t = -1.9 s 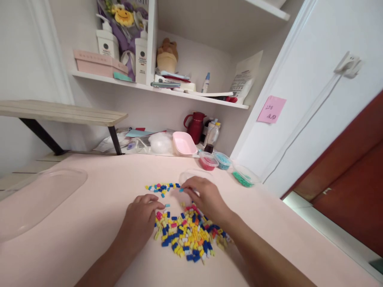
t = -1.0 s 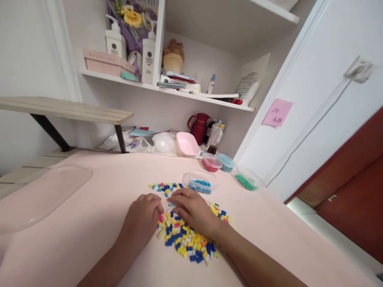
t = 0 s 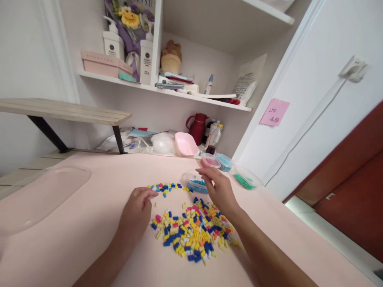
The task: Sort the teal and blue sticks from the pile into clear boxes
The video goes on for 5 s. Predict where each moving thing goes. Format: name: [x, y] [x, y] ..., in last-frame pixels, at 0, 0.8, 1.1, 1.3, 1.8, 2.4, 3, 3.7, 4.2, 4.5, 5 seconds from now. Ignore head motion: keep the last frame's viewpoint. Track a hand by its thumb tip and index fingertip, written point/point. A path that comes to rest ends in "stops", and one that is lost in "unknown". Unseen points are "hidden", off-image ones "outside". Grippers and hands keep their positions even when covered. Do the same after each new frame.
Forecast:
left hand: [148, 200]/[158, 196] [148, 208]/[161, 201] [149, 213]/[163, 202] [150, 217]/[164, 203] [151, 212]/[164, 201] [152, 208]/[163, 201] [151, 208]/[163, 202] [153, 207]/[164, 204] [151, 205]/[163, 203] [151, 210]/[166, 208] [150, 212]/[167, 210]
right hand: [205, 177]/[196, 172] [164, 212]/[162, 190] [179, 196]/[170, 190] [177, 204]/[166, 192] [180, 203]/[171, 195] [184, 201]/[178, 201] [199, 183]/[192, 174] [181, 204]/[176, 206] [213, 172]/[211, 167] [187, 194]/[179, 194] [180, 208]/[172, 207]

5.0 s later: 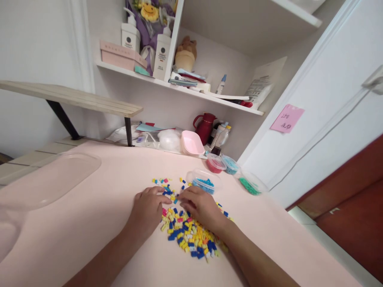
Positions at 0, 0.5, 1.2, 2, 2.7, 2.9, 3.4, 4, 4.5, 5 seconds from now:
small teal stick: hidden [180, 205] [216, 169] hidden hidden hidden hidden hidden hidden hidden
left hand: [155, 204]/[172, 204] [155, 195]/[166, 198] [151, 194]/[160, 183] [156, 203]/[166, 191] [157, 207]/[171, 195] [157, 206]/[171, 196] [156, 200]/[168, 198] stops
right hand: [184, 203]/[177, 201] [184, 205]/[176, 205] [218, 173]/[216, 168] [185, 203]/[177, 202] [185, 198]/[180, 201] [187, 200]/[174, 192] [185, 203]/[171, 198] [185, 207]/[171, 203] [209, 179]/[199, 171] [178, 198]/[172, 193]

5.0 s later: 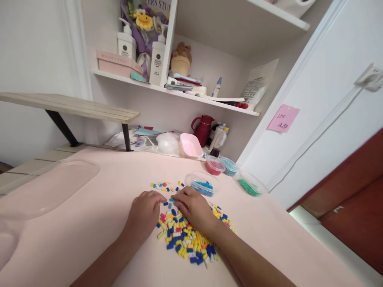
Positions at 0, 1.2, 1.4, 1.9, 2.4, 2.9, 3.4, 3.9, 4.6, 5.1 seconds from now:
small blue stick: [172, 199] [187, 193] [205, 176] hidden hidden hidden hidden hidden hidden hidden
small blue stick: hidden hidden hidden hidden hidden [171, 205] [172, 212] [171, 212] [170, 212] [189, 193]
left hand: [154, 203]/[166, 203] [154, 204]/[166, 205] [154, 204]/[166, 206] [154, 204]/[166, 204] [154, 203]/[165, 204] [153, 201]/[164, 202] [140, 191]/[147, 186] [145, 193]/[154, 191] [146, 196]/[156, 195] [146, 196]/[156, 196]
right hand: [177, 202]/[170, 197] [189, 194]/[186, 194] [206, 179]/[203, 177] [192, 194]/[183, 191] [175, 220]/[166, 213] [179, 214]/[167, 211] [190, 198]/[180, 190] [183, 204]/[174, 201] [176, 213]/[169, 214] [191, 195]/[189, 195]

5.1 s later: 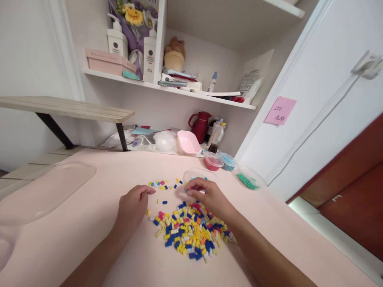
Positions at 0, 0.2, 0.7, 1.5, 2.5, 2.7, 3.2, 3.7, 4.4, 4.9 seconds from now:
small blue stick: [186, 190] [204, 176] hidden hidden hidden hidden hidden hidden hidden hidden
left hand: [144, 195]/[153, 194] [145, 195]/[154, 194] [142, 192]/[150, 185] [150, 198]/[160, 192] [144, 198]/[158, 188] [145, 198]/[158, 192] [145, 199]/[157, 192] [144, 202]/[159, 195] [149, 202]/[160, 195] [150, 204]/[157, 202]
right hand: [188, 192]/[187, 192] [205, 174]/[203, 173] [195, 185]/[188, 184] [178, 207]/[170, 203] [184, 194]/[170, 182] [176, 190]/[163, 176] [173, 193]/[164, 194] [169, 193]/[161, 194] [173, 195]/[166, 197] [173, 202]/[164, 199]

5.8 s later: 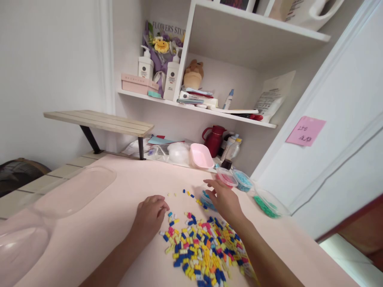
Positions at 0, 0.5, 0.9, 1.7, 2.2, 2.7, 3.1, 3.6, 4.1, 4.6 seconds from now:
clear box of blue sticks: [207, 200] [207, 200] [207, 200] [207, 200] [207, 200] [207, 200] [207, 200] [214, 196] [211, 194] [237, 204]
small teal stick: [170, 214] [170, 214] [170, 214] [170, 214] [177, 215] [199, 188] hidden hidden hidden hidden
left hand: [161, 210]/[168, 213] [158, 207]/[167, 209] [158, 206]/[166, 208] [158, 206]/[166, 208] [157, 207]/[166, 208] [159, 205]/[166, 208] [160, 203]/[165, 205] stops
right hand: [209, 190]/[204, 183] [181, 213]/[172, 204] [180, 212]/[170, 208] [176, 219]/[168, 217] [180, 218]/[180, 218] [199, 190]/[200, 192] [223, 185]/[219, 178] [224, 196]/[220, 185] [225, 193]/[223, 194] [252, 209]/[252, 209]

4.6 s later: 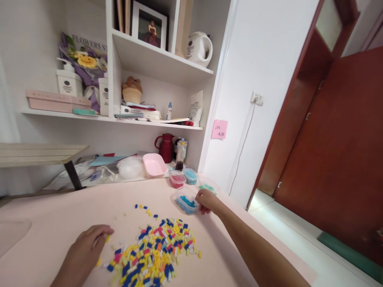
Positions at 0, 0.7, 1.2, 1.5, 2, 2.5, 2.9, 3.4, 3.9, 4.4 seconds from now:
clear box of blue sticks: [186, 202] [194, 197] stops
pile of multicolored sticks: [153, 250] [153, 250] [153, 250] [153, 250] [132, 270] [135, 261] [127, 278] [126, 278] [134, 271] [132, 270]
left hand: [106, 235]/[111, 234] [107, 236]/[112, 235] [107, 236]/[112, 235] [104, 233]/[110, 231] [105, 232]/[112, 232] [110, 238]/[113, 226] [101, 227]/[111, 223] [98, 228]/[109, 226] [90, 230]/[106, 229] [80, 240]/[96, 230]
right hand: [196, 201]/[196, 201] [204, 212]/[200, 212] [194, 217]/[189, 205] outside/[189, 227] [138, 261]/[134, 228] [127, 220]/[125, 211] [143, 245]/[129, 236] outside/[133, 270] [165, 216]/[158, 205] [169, 212]/[160, 220]

